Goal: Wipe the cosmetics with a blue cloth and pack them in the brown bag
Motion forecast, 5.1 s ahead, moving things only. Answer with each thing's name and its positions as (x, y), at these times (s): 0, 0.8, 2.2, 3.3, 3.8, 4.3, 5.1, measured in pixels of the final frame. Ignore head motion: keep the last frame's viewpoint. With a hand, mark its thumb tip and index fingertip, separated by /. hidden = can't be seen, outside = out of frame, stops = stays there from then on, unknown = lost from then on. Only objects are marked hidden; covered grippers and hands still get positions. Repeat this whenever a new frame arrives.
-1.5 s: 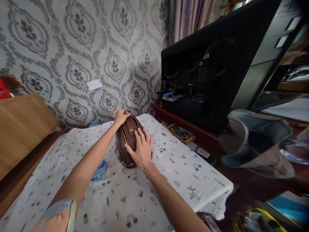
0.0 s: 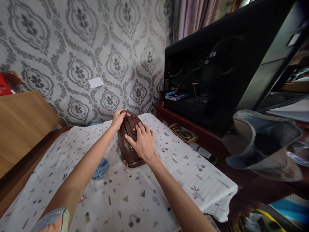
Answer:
left hand: (127, 112)/(128, 114) (130, 117)/(132, 118) (123, 122)/(124, 124) (135, 115)/(133, 117) (131, 111)/(130, 116) (133, 111)/(131, 116) (129, 120)/(129, 118)
right hand: (126, 135)/(135, 126) (126, 134)/(135, 126) (128, 135)/(134, 125) (129, 137)/(135, 128) (130, 137)/(135, 129) stops

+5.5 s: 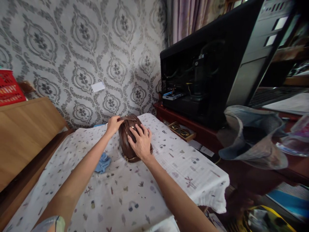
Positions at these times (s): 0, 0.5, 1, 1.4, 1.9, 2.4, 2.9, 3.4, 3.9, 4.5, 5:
left hand: (123, 120)/(121, 123) (125, 121)/(124, 125) (129, 120)/(130, 119) (134, 119)/(135, 117) (131, 119)/(133, 118) (133, 119)/(134, 120) (133, 119)/(135, 122) (131, 117)/(133, 121) (133, 121)/(134, 123) (136, 134)/(136, 120) (135, 134)/(136, 121)
right hand: (129, 135)/(130, 129) (129, 135)/(130, 129) (136, 140)/(137, 132) (137, 140)/(136, 133) (137, 141)/(138, 130) (137, 140)/(138, 132) (136, 140)/(138, 132) (142, 136)/(142, 128) (142, 136)/(147, 127) (145, 133)/(145, 130) (145, 133)/(145, 130)

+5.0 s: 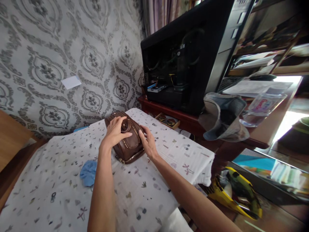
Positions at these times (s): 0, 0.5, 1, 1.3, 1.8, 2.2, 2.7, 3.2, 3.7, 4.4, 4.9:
left hand: (129, 133)/(127, 118) (128, 133)/(126, 118) (129, 128)/(129, 116) (129, 124)/(132, 120) (128, 120)/(130, 119) (129, 122)/(130, 122) (115, 124)/(117, 124) (114, 122)/(116, 126) (117, 125)/(114, 132) (122, 140)/(113, 127) (122, 140)/(114, 127)
right hand: (140, 130)/(138, 126) (138, 131)/(137, 128) (133, 136)/(137, 126) (132, 136)/(138, 125) (132, 136)/(137, 126) (132, 135)/(137, 127) (130, 138)/(137, 126) (129, 139)/(137, 125) (130, 138)/(137, 126) (129, 142)/(137, 125) (128, 142)/(137, 126)

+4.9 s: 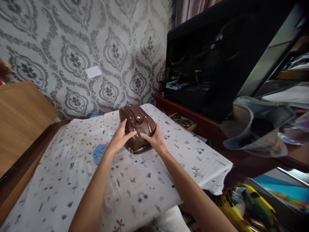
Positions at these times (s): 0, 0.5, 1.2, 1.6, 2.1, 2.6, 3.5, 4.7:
left hand: (134, 130)/(127, 118) (130, 123)/(132, 120) (132, 123)/(133, 127) (135, 123)/(135, 117) (144, 121)/(147, 119) (146, 123)/(148, 123) (130, 121)/(130, 124) (141, 132)/(146, 120)
right hand: (140, 133)/(150, 120) (140, 134)/(150, 120) (140, 134)/(150, 119) (144, 130)/(150, 120) (146, 129)/(149, 120) (146, 129)/(150, 120) (140, 135)/(150, 119) (145, 131)/(149, 120)

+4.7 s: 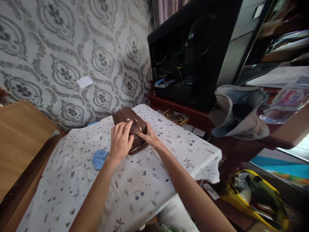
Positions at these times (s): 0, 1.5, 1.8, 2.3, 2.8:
left hand: (131, 133)/(133, 122) (134, 141)/(135, 133) (134, 146)/(140, 138) stops
right hand: (135, 132)/(139, 120) (142, 125)/(141, 129) (143, 125)/(142, 126) (143, 127)/(143, 130) (142, 128)/(144, 134)

